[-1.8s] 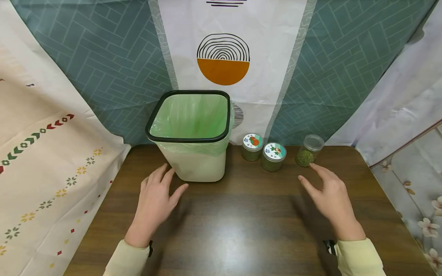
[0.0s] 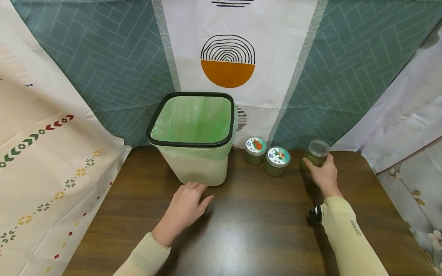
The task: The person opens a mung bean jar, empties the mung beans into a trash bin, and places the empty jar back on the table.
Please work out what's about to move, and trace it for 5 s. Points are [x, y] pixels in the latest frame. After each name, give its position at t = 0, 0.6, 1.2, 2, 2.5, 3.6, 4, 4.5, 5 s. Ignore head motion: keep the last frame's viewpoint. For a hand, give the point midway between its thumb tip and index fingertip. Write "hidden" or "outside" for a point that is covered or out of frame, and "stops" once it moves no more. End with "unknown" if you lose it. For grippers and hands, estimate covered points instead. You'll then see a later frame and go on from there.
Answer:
clear plastic mung bean jar: [314, 157] [315, 159] [293, 172] [270, 189] [269, 191] [269, 191] [269, 191] [271, 192] [273, 186]
clear round jar lid: [319, 148] [320, 149] [283, 166] [254, 185] [253, 187] [252, 186] [252, 186] [255, 186] [259, 180]
left hand: [208, 192] [211, 192] [216, 193] [253, 183] [255, 185] [252, 183] [252, 183] [254, 186] [257, 179]
right hand: [315, 155] [317, 157] [289, 172] [263, 188] [262, 190] [264, 191] [265, 190] [268, 191] [271, 188]

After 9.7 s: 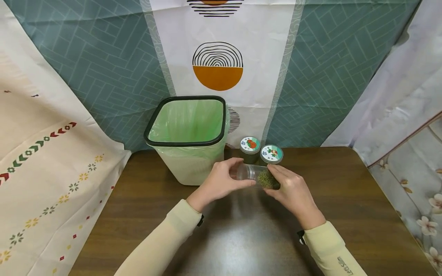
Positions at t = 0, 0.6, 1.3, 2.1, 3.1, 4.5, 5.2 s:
clear round jar lid: [243, 172] [243, 172] [243, 171] [241, 172] [240, 173] [239, 174] [232, 174]
left hand: [248, 173] [247, 174] [246, 173] [243, 172] [242, 174] [242, 176] [237, 177]

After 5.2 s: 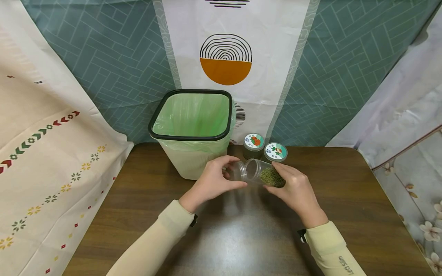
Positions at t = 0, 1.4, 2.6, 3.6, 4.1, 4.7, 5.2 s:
clear plastic mung bean jar: [266, 173] [274, 166] [272, 167] [278, 163] [286, 149] [293, 129] [291, 116]
clear round jar lid: [237, 172] [227, 189] [225, 191] [223, 192] stops
left hand: [242, 174] [228, 188] [222, 193] [221, 195] [226, 183] [209, 123] [166, 98]
right hand: [267, 175] [275, 171] [274, 172] [278, 168] [284, 155] [289, 138] [290, 125]

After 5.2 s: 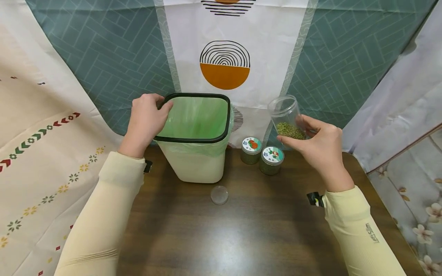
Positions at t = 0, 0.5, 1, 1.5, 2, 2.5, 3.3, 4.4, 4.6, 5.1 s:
clear plastic mung bean jar: [287, 120] [277, 111] [269, 98] [261, 94] [250, 88] [242, 85] [235, 83] stops
left hand: [166, 100] [154, 114] [158, 118] [153, 115] [154, 118] stops
right hand: [287, 128] [277, 120] [272, 104] [266, 96] [257, 88] [250, 83] [243, 79] stops

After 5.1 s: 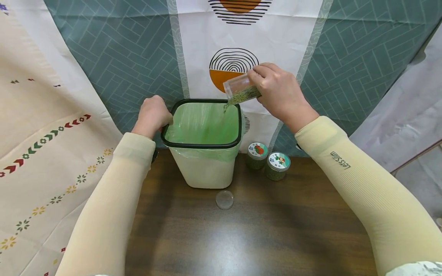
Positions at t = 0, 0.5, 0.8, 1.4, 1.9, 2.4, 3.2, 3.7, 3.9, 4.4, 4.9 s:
right hand: [250, 84] [250, 83] [249, 84] [249, 83] [248, 82] [249, 80] [251, 77] [250, 74] [249, 73] [249, 71] [247, 68]

